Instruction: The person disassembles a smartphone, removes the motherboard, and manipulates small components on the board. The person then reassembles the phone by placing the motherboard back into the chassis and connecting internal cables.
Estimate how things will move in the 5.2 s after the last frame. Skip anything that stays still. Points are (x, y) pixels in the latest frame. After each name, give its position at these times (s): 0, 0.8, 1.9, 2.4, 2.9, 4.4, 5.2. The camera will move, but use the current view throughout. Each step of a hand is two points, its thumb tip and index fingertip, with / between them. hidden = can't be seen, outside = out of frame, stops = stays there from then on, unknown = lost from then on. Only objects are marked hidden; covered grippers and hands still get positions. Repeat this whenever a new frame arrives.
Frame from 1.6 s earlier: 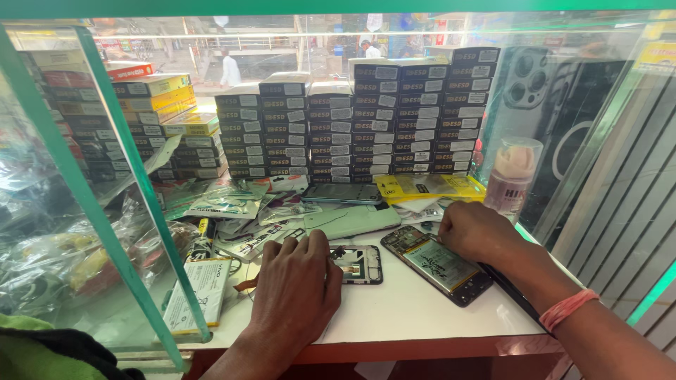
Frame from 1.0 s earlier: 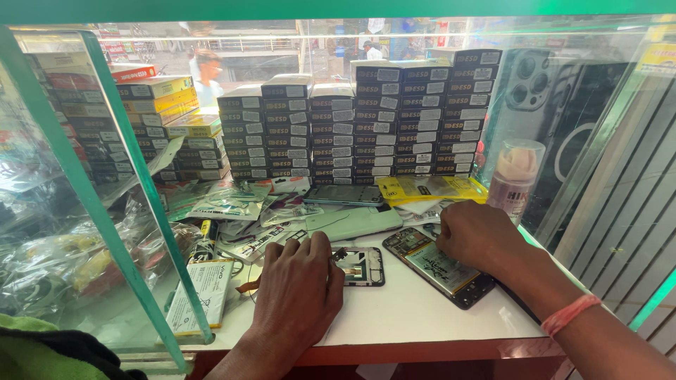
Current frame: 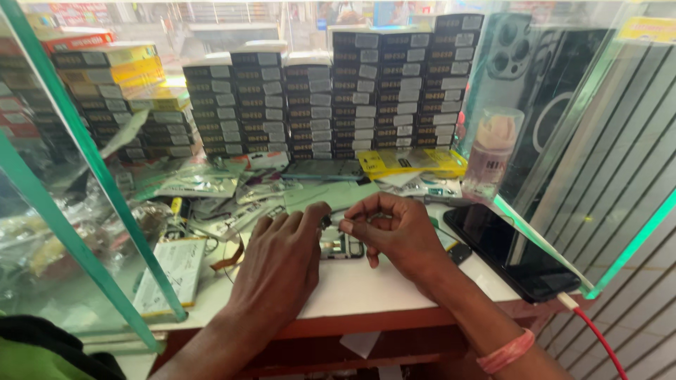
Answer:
small green circuit board: (325, 222) (335, 223) (322, 210) (322, 207) (323, 215) stops
left hand: (312, 241)/(320, 212) (325, 239)/(326, 213) (316, 226)/(325, 207) (325, 224)/(325, 210) (327, 231)/(321, 191) (331, 226)/(318, 206) (328, 228)/(327, 209)
right hand: (346, 226)/(349, 222) (358, 208)/(348, 207) (357, 220)/(344, 208) (359, 221)/(351, 216) (349, 229)/(347, 226) (349, 220)/(345, 217) (340, 230)/(339, 228)

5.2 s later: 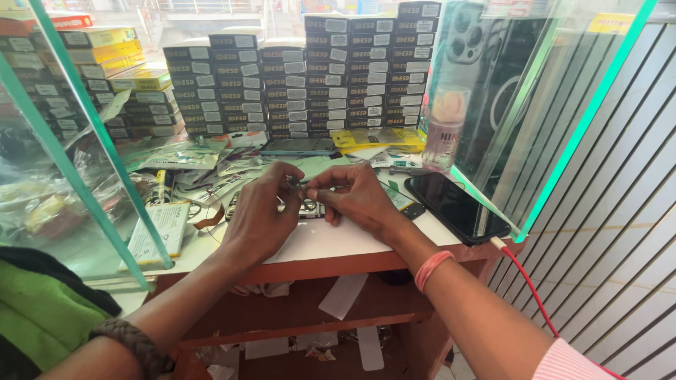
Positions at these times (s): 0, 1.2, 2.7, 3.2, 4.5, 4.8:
small green circuit board: (295, 185) (304, 192) (310, 187) (311, 186) (307, 193) (309, 195)
right hand: (309, 194)/(308, 193) (299, 198)/(320, 163) (319, 185)/(315, 182) (331, 179)/(330, 182) (324, 203)/(325, 200) (325, 203)/(326, 199)

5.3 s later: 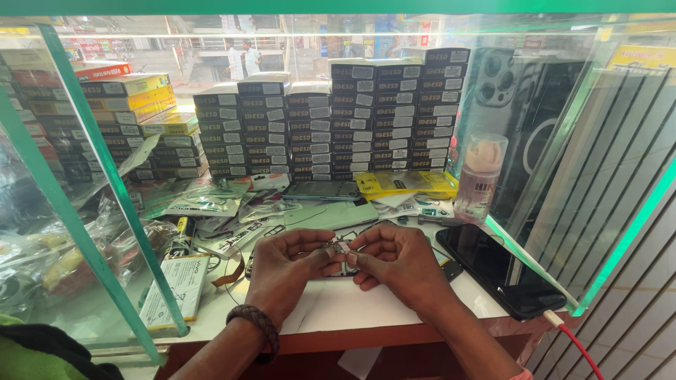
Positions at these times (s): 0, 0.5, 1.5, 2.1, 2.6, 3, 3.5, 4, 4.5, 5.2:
small green circuit board: (335, 248) (334, 247) (345, 247) (349, 239) (347, 240) (342, 240) (346, 255) (340, 250) stops
right hand: (351, 257)/(352, 249) (349, 257)/(349, 241) (352, 257)/(355, 241) (363, 246)/(360, 221) (358, 249)/(355, 234) (368, 242)/(360, 240) (355, 250)/(353, 248) (355, 253)/(352, 248) stops

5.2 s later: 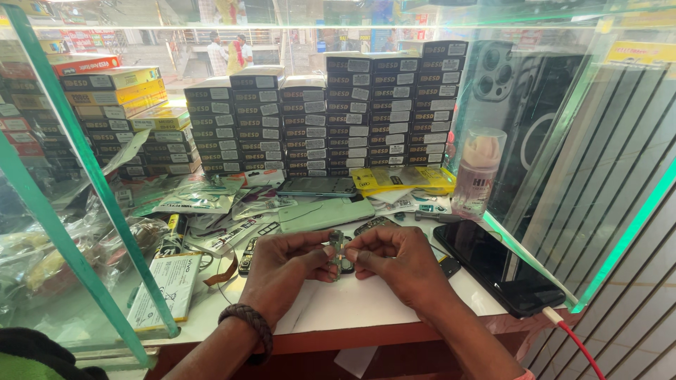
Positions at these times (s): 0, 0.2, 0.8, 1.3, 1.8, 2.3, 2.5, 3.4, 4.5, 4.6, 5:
small silver metal blade: (342, 251) (343, 256) (342, 253) (342, 260) (342, 256) (341, 258) (342, 266) (340, 263) (339, 262) (339, 265) (338, 270)
right hand: (351, 255)/(348, 251) (350, 259)/(348, 254) (350, 256)/(349, 252) (347, 263)/(348, 258) (347, 259)/(349, 256) (348, 261)/(349, 255) (349, 270)/(349, 263) (348, 268)/(348, 262) (346, 268)/(347, 262) (344, 271)/(345, 265) (341, 273)/(345, 269)

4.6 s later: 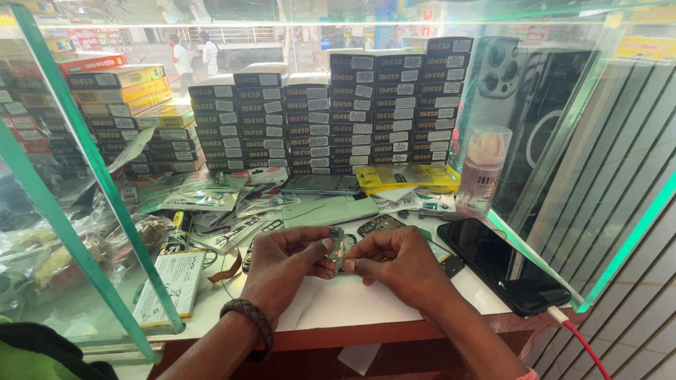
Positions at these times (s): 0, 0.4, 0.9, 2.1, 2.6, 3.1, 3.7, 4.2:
left hand: (328, 242)/(330, 233) (327, 242)/(331, 233) (328, 241)/(333, 232) (328, 242)/(330, 235) (329, 243)/(331, 234) (329, 242)/(331, 233) (330, 240)/(315, 220) (519, 372)/(553, 355)
right hand: (348, 268)/(348, 262) (345, 270)/(348, 266) (349, 264)/(351, 259) (349, 264)/(349, 259) (350, 259)/(350, 256) (349, 257)/(350, 256) (351, 250)/(353, 247) (346, 251)/(352, 247)

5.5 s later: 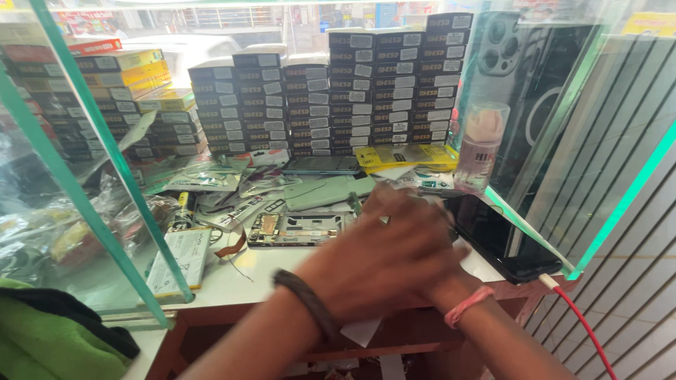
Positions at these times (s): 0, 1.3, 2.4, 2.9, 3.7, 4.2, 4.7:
small green circuit board: (355, 203) (347, 214) (351, 226) stops
left hand: (435, 283)/(488, 247) (344, 225)/(343, 224) stops
right hand: (367, 224)/(372, 204) (359, 224)/(361, 223) (364, 217)/(366, 216) (366, 216)/(370, 213) (368, 222)/(364, 216) stops

